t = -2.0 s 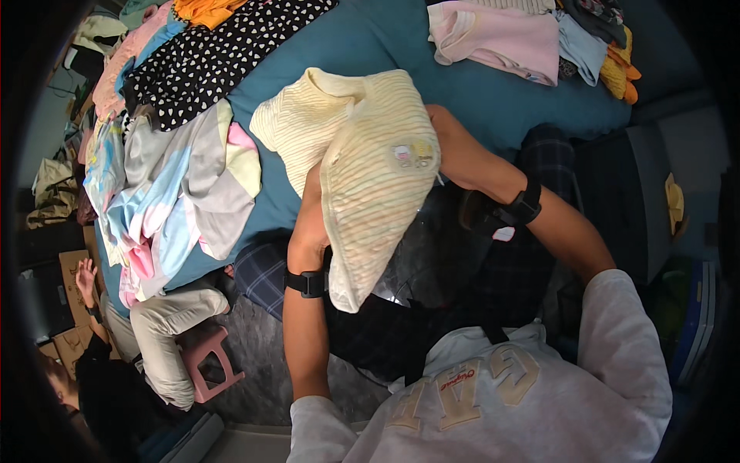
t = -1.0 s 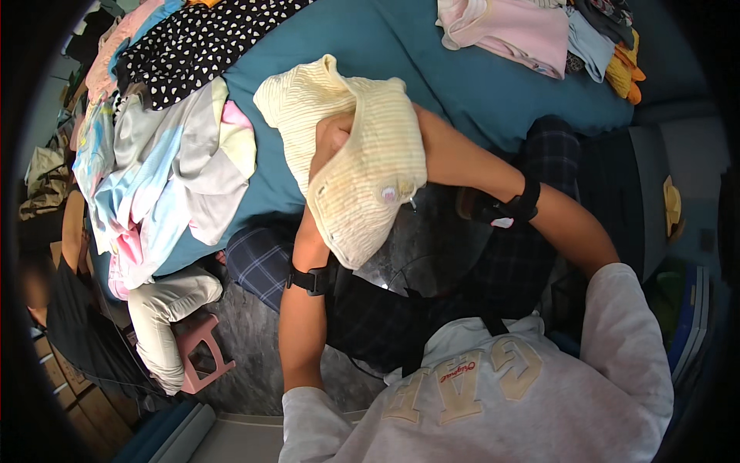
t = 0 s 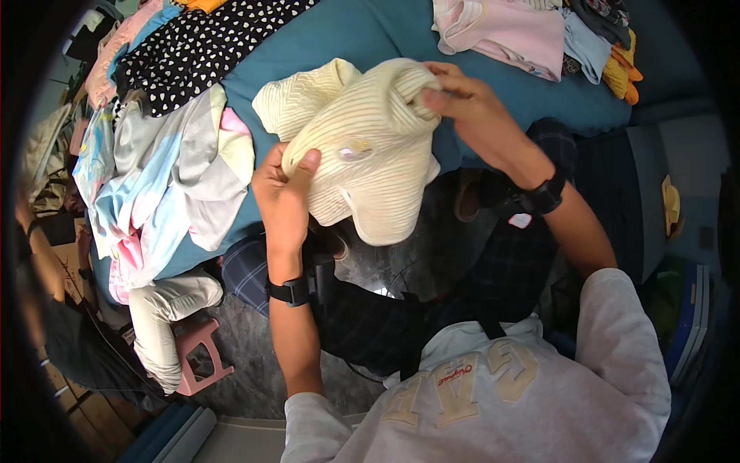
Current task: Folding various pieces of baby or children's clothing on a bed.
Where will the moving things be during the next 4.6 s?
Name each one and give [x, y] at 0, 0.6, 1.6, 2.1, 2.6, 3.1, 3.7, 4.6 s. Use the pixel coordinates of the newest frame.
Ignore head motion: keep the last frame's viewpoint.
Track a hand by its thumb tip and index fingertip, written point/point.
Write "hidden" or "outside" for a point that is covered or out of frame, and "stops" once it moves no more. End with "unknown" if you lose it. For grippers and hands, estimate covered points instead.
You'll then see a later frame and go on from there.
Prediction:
cream striped baby cardigan: [356, 145] [366, 129] [329, 136] [357, 131] [377, 134] [368, 142] [368, 139] [359, 134]
left hand: [315, 150]/[315, 146] [361, 147]/[357, 150] [407, 160]/[396, 172] [378, 132]/[349, 108] [337, 120]/[312, 112] [367, 147]/[373, 136] [342, 138]/[289, 113] [284, 132]/[272, 120]
right hand: [422, 95]/[411, 95] [404, 150]/[409, 140] [407, 157]/[404, 149] [403, 119]/[393, 99] [496, 88]/[451, 79] [414, 138]/[415, 125] [479, 96]/[465, 83] [411, 148]/[400, 123]

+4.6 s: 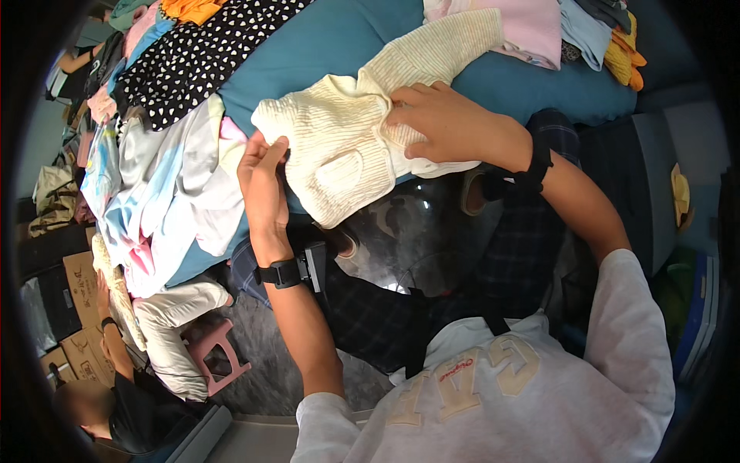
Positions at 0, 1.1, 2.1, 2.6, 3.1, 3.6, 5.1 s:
cream striped baby cardigan: [353, 137] [373, 107] [375, 124] [383, 126] [377, 125] [377, 126] [382, 121]
left hand: [279, 140]/[267, 128] [347, 142]/[309, 146] [351, 136]/[345, 135] [372, 153]/[356, 145] [308, 133]/[306, 136] [327, 132]/[314, 126] [356, 143]/[354, 134]
right hand: [405, 148]/[393, 123] [378, 132]/[382, 125] [382, 135]/[363, 124] [372, 141]/[351, 107] [386, 126]/[365, 114] [387, 94]/[367, 90] [399, 116]/[396, 101]

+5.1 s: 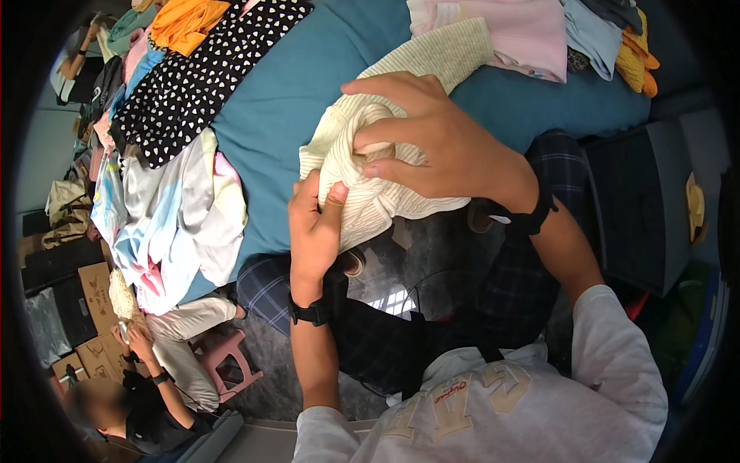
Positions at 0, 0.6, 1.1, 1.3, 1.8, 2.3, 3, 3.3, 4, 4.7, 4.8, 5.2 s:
cream striped baby cardigan: [364, 162] [348, 169] [337, 163] [334, 168] [324, 171] [330, 170] [337, 162] [329, 169] [338, 161] [338, 164] [337, 166] [326, 163]
left hand: [341, 183]/[342, 171] [211, 197]/[226, 171] [270, 199]/[271, 189] [266, 197]/[270, 187] [289, 206]/[287, 197] [269, 201]/[263, 199] [230, 199]/[230, 199] [227, 203]/[226, 206] [231, 196]/[233, 197] [228, 198]/[226, 193] [231, 193]/[227, 190] [228, 191]/[219, 188]
right hand: [376, 164]/[373, 146] [425, 63]/[404, 50] [388, 163]/[376, 131] [387, 180]/[374, 146] [354, 125]/[347, 123] [369, 98]/[369, 79] [398, 75]/[388, 92] [346, 117]/[342, 88] [422, 99]/[414, 83] [345, 123]/[345, 81] [338, 151]/[322, 97] [349, 125]/[336, 113]

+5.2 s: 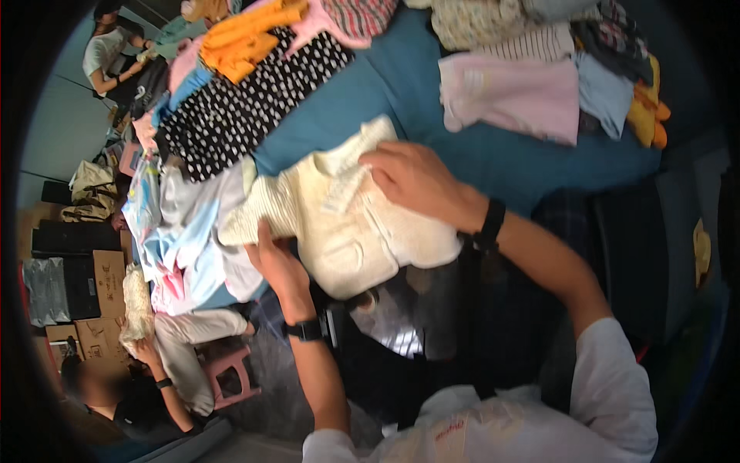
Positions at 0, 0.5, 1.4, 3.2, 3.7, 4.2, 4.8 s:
cream striped baby cardigan: [353, 208] [363, 206] [369, 216] [322, 237] [383, 151] [493, 70] [484, 76]
left hand: [262, 220]/[252, 215] [328, 231]/[337, 211] [325, 248]/[316, 236] [305, 227]/[295, 212] [337, 209]/[338, 198] [311, 204]/[317, 206] [271, 233]/[277, 211]
right hand: [376, 177]/[365, 165] [369, 208]/[355, 177] [415, 203]/[424, 190] [356, 230]/[358, 197] [413, 133]/[399, 112] [517, 69]/[505, 80] [448, 109]/[439, 120]

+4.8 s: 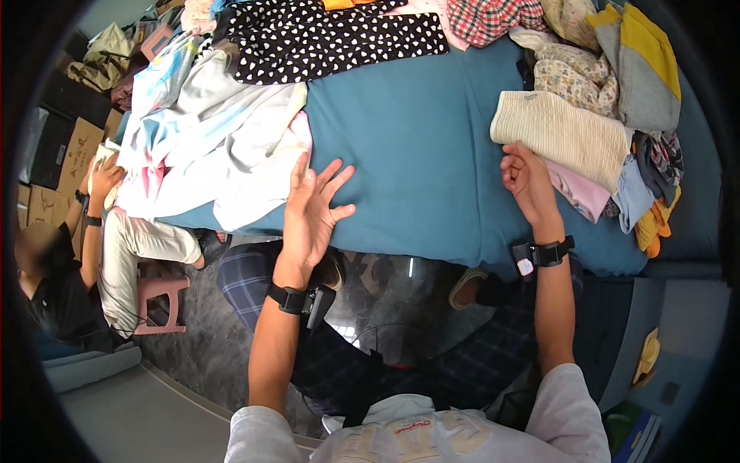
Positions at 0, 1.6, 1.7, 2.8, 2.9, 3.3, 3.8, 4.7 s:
cream striped baby cardigan: [561, 137] [523, 120] [507, 121] [394, 153] [387, 127] [445, 65] stops
pink quilted baby vest: [576, 188] [576, 188] [576, 188] [576, 188] [576, 188] [576, 188] [576, 188] [504, 212]
left hand: [310, 171]/[316, 153] [395, 201]/[399, 176] [405, 216]/[410, 172] [358, 175]/[347, 152] [320, 143]/[298, 120] [312, 153]/[302, 145] [292, 157]/[278, 181] [411, 244]/[407, 186]
right hand: [519, 145]/[504, 150] [548, 140]/[533, 121] [537, 144]/[518, 121] [475, 154]/[475, 146] [484, 133]/[484, 122] [522, 136]/[508, 136] [562, 159]/[534, 161] [446, 295]/[435, 295]

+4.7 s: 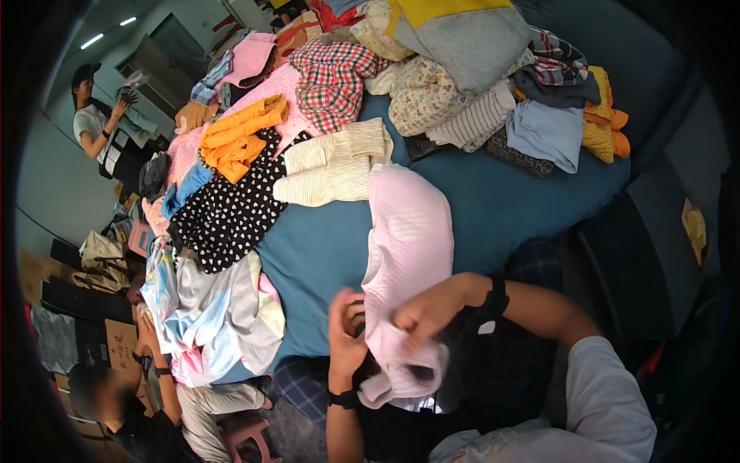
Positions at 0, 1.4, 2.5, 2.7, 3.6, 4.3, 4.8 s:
pink quilted baby vest: [405, 278] [365, 279] [347, 306] [358, 329] [372, 302] [370, 291] [354, 285]
left hand: [381, 326]/[350, 290] [406, 321]/[347, 288] [387, 321]/[382, 308] [321, 352]/[315, 335] [319, 311]/[310, 294] [337, 312]/[330, 289] [319, 284]/[301, 268]
right hand: [405, 357]/[409, 356] [384, 302]/[374, 282] [391, 266]/[382, 265] [433, 244]/[413, 238] [421, 212]/[426, 207] [415, 243]/[405, 220] [411, 245]/[406, 226]

